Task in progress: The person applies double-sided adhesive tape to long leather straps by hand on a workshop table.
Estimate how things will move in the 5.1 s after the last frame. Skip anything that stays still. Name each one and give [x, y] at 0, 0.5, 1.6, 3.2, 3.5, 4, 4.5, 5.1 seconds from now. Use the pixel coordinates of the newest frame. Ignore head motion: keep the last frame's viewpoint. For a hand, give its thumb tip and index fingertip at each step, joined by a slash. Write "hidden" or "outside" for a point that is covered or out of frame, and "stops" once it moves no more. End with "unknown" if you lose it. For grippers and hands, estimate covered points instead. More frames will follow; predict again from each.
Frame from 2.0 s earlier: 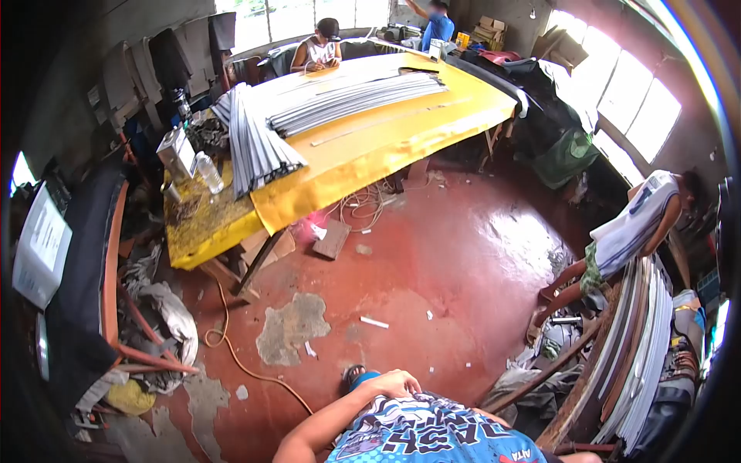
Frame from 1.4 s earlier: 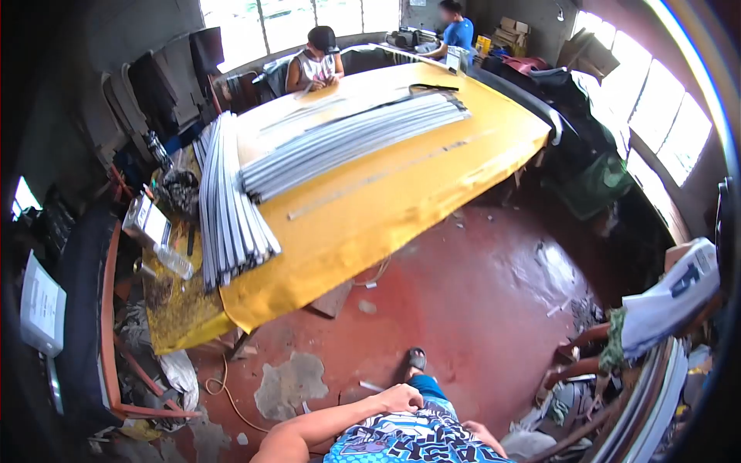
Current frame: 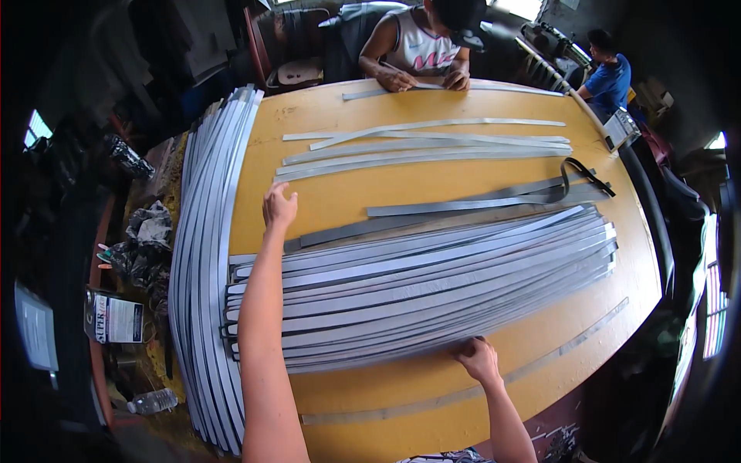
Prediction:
long light-grey strip with tapered end: [426, 154] [437, 150] [442, 147] hidden [551, 305] [501, 322] [514, 334] [545, 359]
long pale grey-green strip with tapered end: [424, 152] [437, 147] [438, 142] hidden [528, 293] [478, 319] [476, 321] [503, 314]
left hand: [293, 195]/[284, 185] [286, 183]/[279, 169] [274, 108]/[274, 114] unknown
right hand: [452, 356]/[464, 353] [456, 355]/[468, 353] [435, 349]/[440, 341] unknown

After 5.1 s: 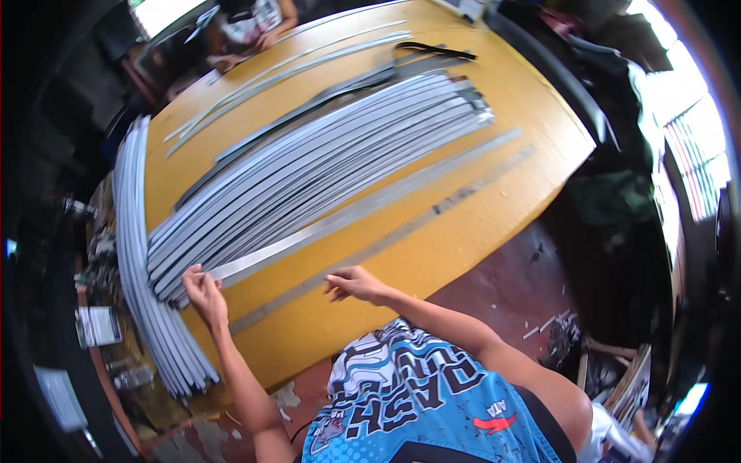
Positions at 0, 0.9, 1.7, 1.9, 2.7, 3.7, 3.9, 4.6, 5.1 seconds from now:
long light-grey strip with tapered end: [365, 206] [368, 221] [415, 256] [407, 269] [347, 304] [288, 320] [282, 321] [275, 320] [274, 318]
left hand: [207, 277]/[204, 269] [157, 387]/[155, 372] [240, 350]/[249, 356] [247, 341]/[256, 347] [236, 344]/[240, 345] [219, 346]/[207, 332] stops
right hand: [327, 275]/[323, 279] [479, 116]/[464, 112] [547, 164]/[547, 166] [528, 174]/[534, 179] [281, 346]/[272, 338] [242, 346]/[235, 335] [238, 340]/[233, 330] [239, 337]/[236, 329] [241, 336]/[237, 328]

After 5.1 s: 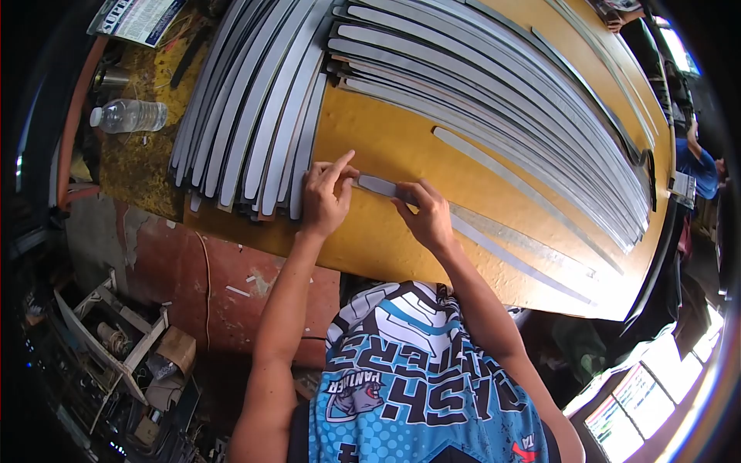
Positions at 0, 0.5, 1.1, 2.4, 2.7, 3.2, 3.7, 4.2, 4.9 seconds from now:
left hand: [346, 179]/[352, 152] [356, 184]/[354, 152] [356, 183]/[354, 152] [358, 184]/[358, 163] [359, 185]/[361, 179] [367, 186]/[362, 180] [368, 187]/[372, 180] [369, 188]/[379, 181] [368, 188]/[379, 180]
right hand: [395, 200]/[400, 188] [396, 200]/[401, 188] [395, 200]/[400, 189] [397, 200]/[401, 192] [397, 201]/[401, 192] [396, 203]/[403, 191] [440, 218]/[446, 207] [448, 217]/[455, 207] [449, 217]/[456, 207]

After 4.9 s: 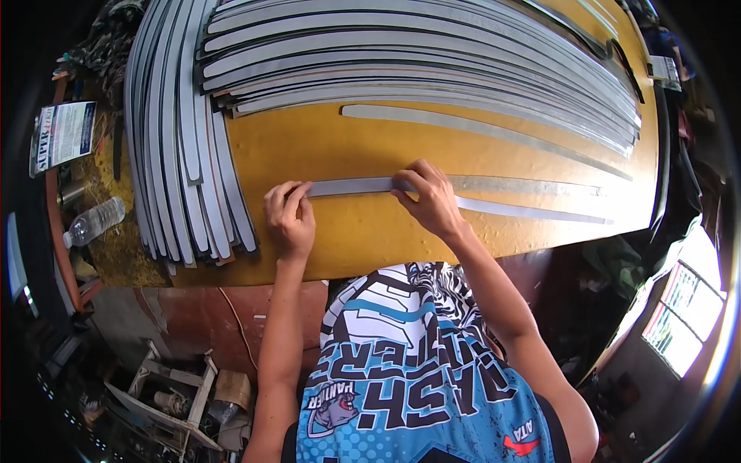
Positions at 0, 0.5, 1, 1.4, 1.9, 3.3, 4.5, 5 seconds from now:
long light-grey strip with tapered end: [480, 206] [480, 207] [485, 209] [490, 211] [501, 212] [501, 202] stops
left hand: [300, 197]/[306, 185] [300, 196]/[306, 186] [301, 196]/[306, 186] [305, 198]/[310, 186] [369, 195]/[374, 185] [379, 201]/[379, 190] [377, 202]/[377, 190] [413, 201]/[417, 192]

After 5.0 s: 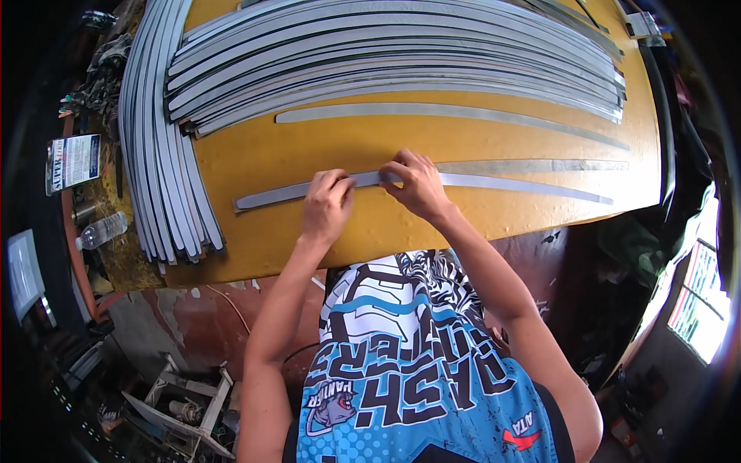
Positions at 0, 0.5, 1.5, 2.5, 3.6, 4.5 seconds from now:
long light-grey strip with tapered end: [445, 179] [455, 174] [458, 170] [460, 170] [490, 169] [494, 167]
left hand: [350, 190]/[351, 181] [369, 186]/[368, 174] [368, 186]/[371, 174] [368, 186]/[370, 173] [437, 178]/[437, 165] [436, 178]/[441, 165]
right hand: [384, 183]/[385, 175] [436, 183]/[436, 166] [446, 177]/[447, 167] [445, 178]/[446, 168] [496, 178]/[497, 168] [498, 174]/[498, 165]

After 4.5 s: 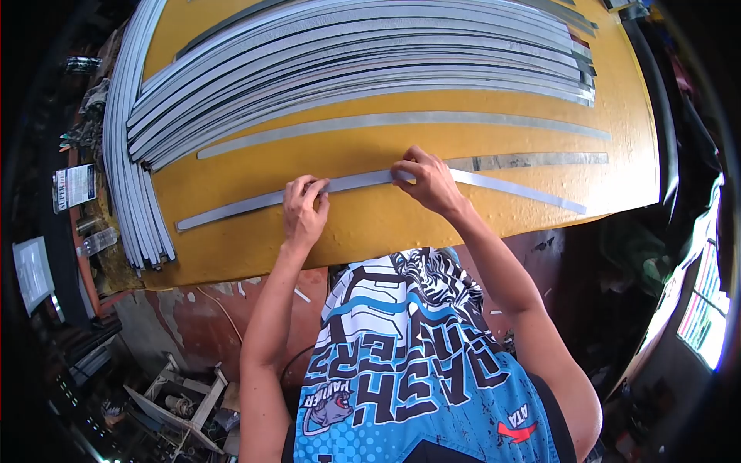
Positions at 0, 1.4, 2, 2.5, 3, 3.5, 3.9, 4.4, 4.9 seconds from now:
long light-grey strip with tapered end: [389, 176] [390, 177] [405, 173] [406, 173] [408, 172] [412, 172] [434, 169] [448, 168] [450, 167]
left hand: [322, 194]/[324, 181] [362, 186]/[364, 175] [364, 187]/[364, 176] [363, 187]/[363, 175] [364, 186]/[364, 175] [375, 192]/[382, 179] [426, 177]/[427, 166] stops
right hand: [395, 183]/[394, 173] [406, 182]/[404, 169] [436, 178]/[438, 168] [436, 177]/[436, 166] [437, 176]/[436, 166] [436, 176]/[436, 166] [443, 178]/[437, 155] [490, 172]/[490, 161] [488, 171]/[489, 160]

